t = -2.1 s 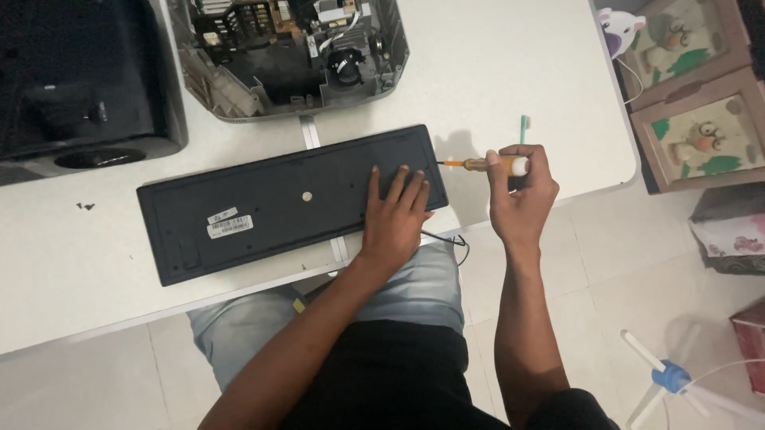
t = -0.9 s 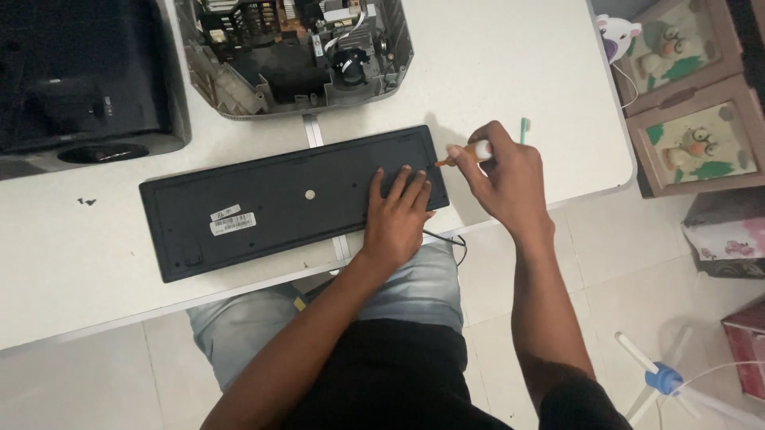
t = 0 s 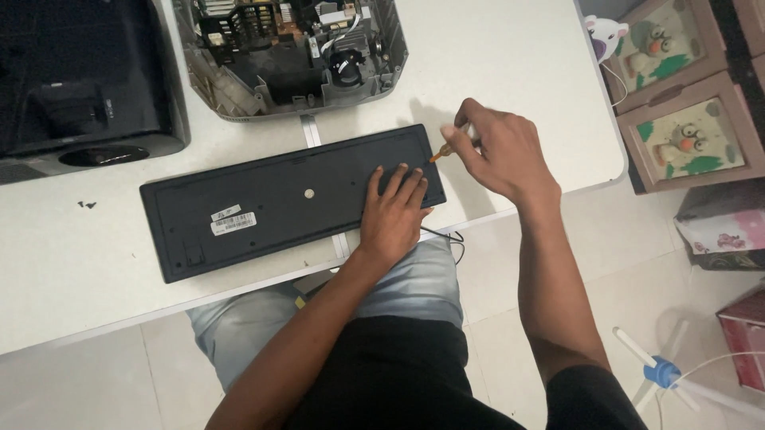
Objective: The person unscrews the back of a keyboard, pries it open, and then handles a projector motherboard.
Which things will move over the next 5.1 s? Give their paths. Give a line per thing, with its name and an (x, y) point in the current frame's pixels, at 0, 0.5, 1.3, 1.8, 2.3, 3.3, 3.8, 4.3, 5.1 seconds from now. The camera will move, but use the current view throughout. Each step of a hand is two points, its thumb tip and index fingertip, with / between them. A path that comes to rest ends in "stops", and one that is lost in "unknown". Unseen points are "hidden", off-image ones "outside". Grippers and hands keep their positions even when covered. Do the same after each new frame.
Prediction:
orange-handled screwdriver: (454, 143) (448, 139) (452, 141) (484, 139) (475, 213) (429, 245) (397, 256) (386, 262) (383, 268)
small black screw: hidden hidden hidden hidden hidden hidden hidden (310, 251) (300, 263)
left hand: (431, 207)/(424, 181) (430, 207)/(424, 181) (429, 208)/(424, 181) (430, 209)/(425, 180) (231, 234)/(219, 222) (75, 217)/(80, 211) (215, 238)/(200, 235) (289, 249)/(291, 244) (296, 262)/(293, 257)
right hand: (447, 129)/(459, 133) (437, 145)/(443, 118) (441, 142)/(458, 134) (490, 125)/(503, 120) (494, 204)/(498, 208) (451, 232)/(449, 237) (421, 244)/(420, 246) (427, 268)/(424, 243) (416, 278)/(420, 252)

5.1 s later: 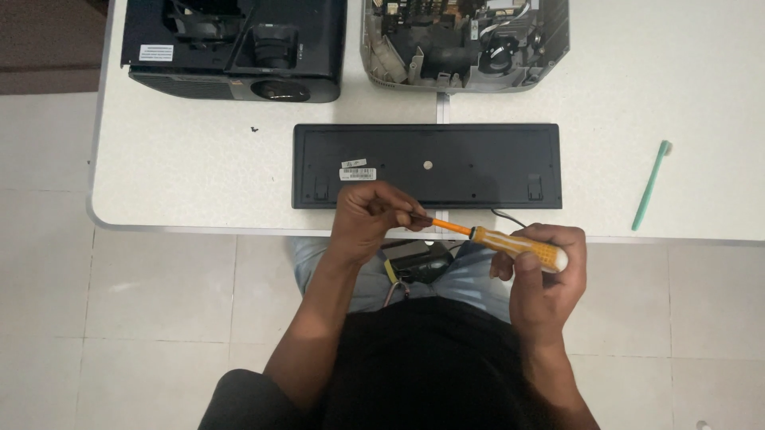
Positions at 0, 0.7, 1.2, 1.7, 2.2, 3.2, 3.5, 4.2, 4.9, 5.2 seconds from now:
orange-handled screwdriver: (494, 240) (486, 229) (567, 212) (636, 215) (621, 209) (599, 189) (598, 184) (596, 188) (582, 186) (602, 184)
small black screw: (415, 215) (423, 205) (504, 198) (578, 191) (567, 194) hidden hidden hidden hidden hidden
left hand: (412, 213)/(410, 209) (416, 205)/(415, 190) (444, 197)/(439, 174) (542, 212)/(548, 194) (534, 210)/(547, 200) (530, 207)/(546, 201) (532, 206)/(546, 201) (536, 206)/(546, 201) stops
right hand: (530, 255)/(534, 236) (513, 244)/(516, 229) (598, 225)/(598, 218) (663, 206)/(667, 216) (636, 199)/(646, 208) (586, 193)/(603, 173) (604, 171)/(613, 171) (600, 182)/(617, 173) (567, 188)/(594, 175) (592, 170)/(633, 182)

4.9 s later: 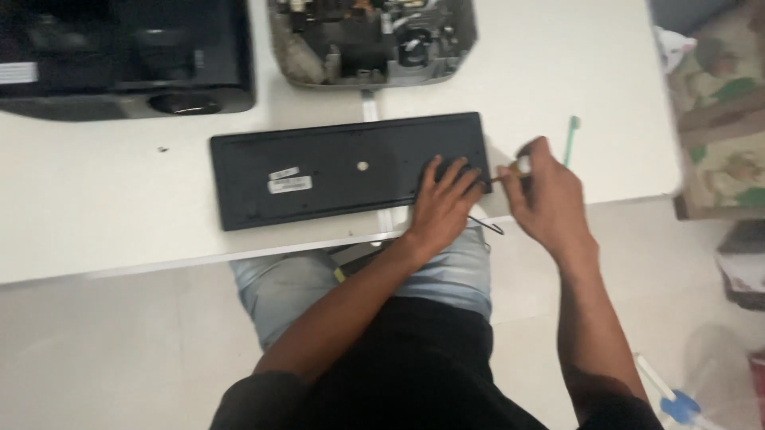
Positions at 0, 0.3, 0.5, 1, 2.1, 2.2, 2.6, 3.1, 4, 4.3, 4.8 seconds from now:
orange-handled screwdriver: (510, 171) (528, 167) (530, 172) (544, 169) (513, 181) (511, 181) (509, 192) (491, 210) (426, 243) (413, 239) (394, 233)
small black screw: hidden hidden hidden hidden hidden hidden hidden hidden (369, 237) (353, 234) (335, 235)
left hand: (474, 196)/(482, 187) (477, 193)/(482, 186) (478, 194)/(482, 186) (479, 196)/(481, 188) (155, 168)/(145, 151) (157, 160)/(144, 141) (158, 156)/(160, 156) (234, 200)/(219, 196) (364, 236)/(365, 232) (348, 234)/(349, 233) (330, 233)/(331, 232)
right hand: (498, 174)/(520, 159) (518, 154)/(554, 161) (524, 160)/(559, 172) (553, 154)/(576, 169) (536, 177)/(541, 185) (533, 179)/(539, 184) (529, 190)/(533, 194) (517, 207)/(520, 206) (445, 244)/(452, 238) (434, 246)/(439, 232) (412, 237)/(420, 223)

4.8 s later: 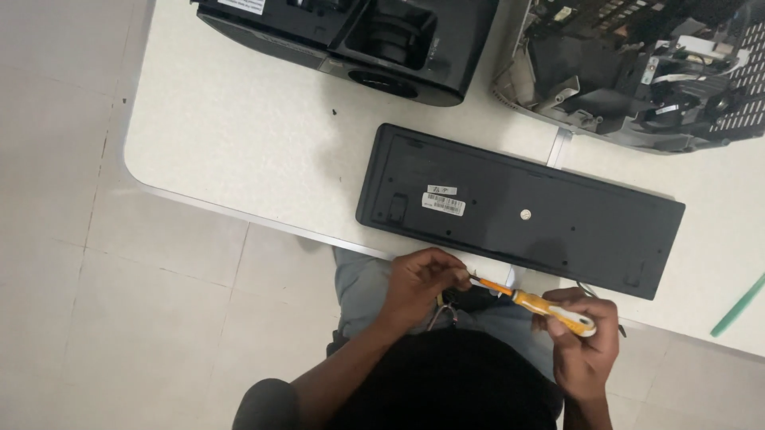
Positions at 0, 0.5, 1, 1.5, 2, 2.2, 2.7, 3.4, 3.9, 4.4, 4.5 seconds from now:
orange-handled screwdriver: (533, 303) (513, 303) (508, 302) (529, 291) (465, 248) (435, 234) (425, 232) (382, 245) (373, 220) (378, 213) (378, 212)
small black screw: (467, 275) (446, 260) (447, 260) (467, 255) hidden hidden hidden hidden hidden hidden hidden
left hand: (464, 271)/(464, 268) (433, 251)/(444, 252) (442, 254)/(448, 253) (427, 235)/(452, 230) (477, 277)/(470, 240) (481, 276)/(465, 235) (484, 282)/(464, 231) (480, 274)/(467, 228) stops
right hand: (555, 321)/(568, 309) (529, 324)/(547, 314) (524, 326)/(542, 307) (551, 307)/(563, 294) (477, 243)/(495, 232) (437, 227)/(456, 218) (423, 224)/(443, 219) (365, 250)/(375, 228) (349, 234)/(361, 190) (366, 230)/(379, 199) (361, 229)/(391, 195)

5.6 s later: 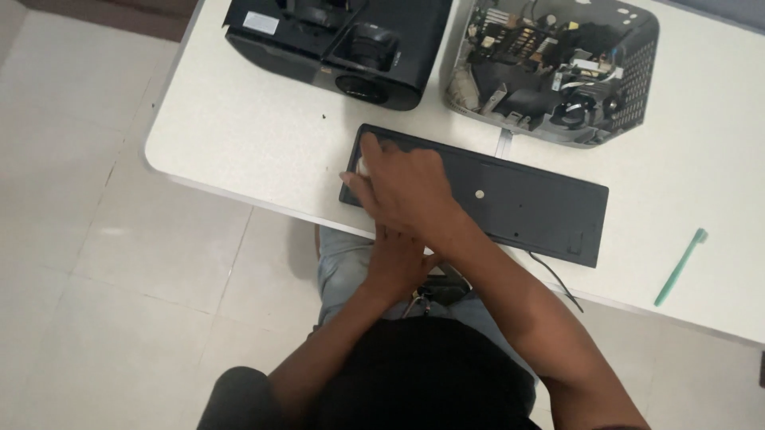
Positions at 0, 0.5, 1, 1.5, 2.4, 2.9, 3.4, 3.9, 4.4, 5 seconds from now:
orange-handled screwdriver: (362, 168) (352, 173) (419, 160) (500, 298) (485, 300) (512, 283) (519, 281) (512, 285) (505, 284) (515, 276)
small black screw: (324, 117) (324, 117) (324, 117) (324, 117) hidden hidden (461, 255) (456, 261) (451, 259) (476, 249)
left hand: (446, 251)/(429, 213) (440, 253)/(429, 217) (444, 238)/(431, 196) (319, 126)/(314, 113) (321, 131)/(324, 135) (442, 220)/(440, 211) (457, 249)/(454, 246) (451, 255)/(448, 257) (449, 258)/(446, 254) (473, 245)/(470, 240)
right hand: (349, 177)/(367, 148) (345, 179)/(347, 153) (426, 151)/(440, 150) (528, 287)/(523, 300) (511, 290)/(507, 297) (543, 290)/(537, 285) (552, 290)/(545, 283) (534, 294)/(537, 287) (524, 299)/(535, 287) (542, 286)/(536, 278)

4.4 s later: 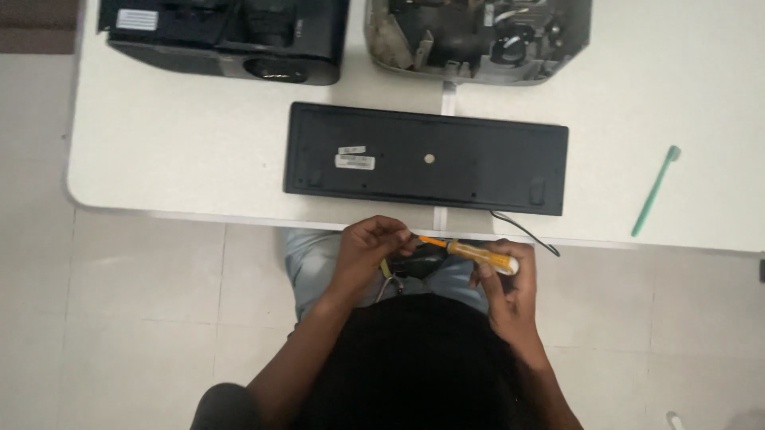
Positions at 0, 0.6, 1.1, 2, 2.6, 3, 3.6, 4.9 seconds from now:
orange-handled screwdriver: (467, 251) (480, 238) (527, 231) (545, 202) (529, 195) (514, 191) (504, 182) (505, 185)
small black screw: (411, 234) (436, 217) hidden hidden hidden hidden hidden hidden
left hand: (408, 234)/(406, 230) (428, 217)/(426, 211) (458, 216)/(450, 199) (473, 205)/(466, 193) stops
right hand: (488, 263)/(498, 248) (507, 245)/(502, 236) (562, 239)/(552, 232) (570, 192)/(576, 195) (544, 181)/(558, 188) (509, 183)/(531, 187) (484, 187)/(507, 172) (484, 187)/(505, 177)

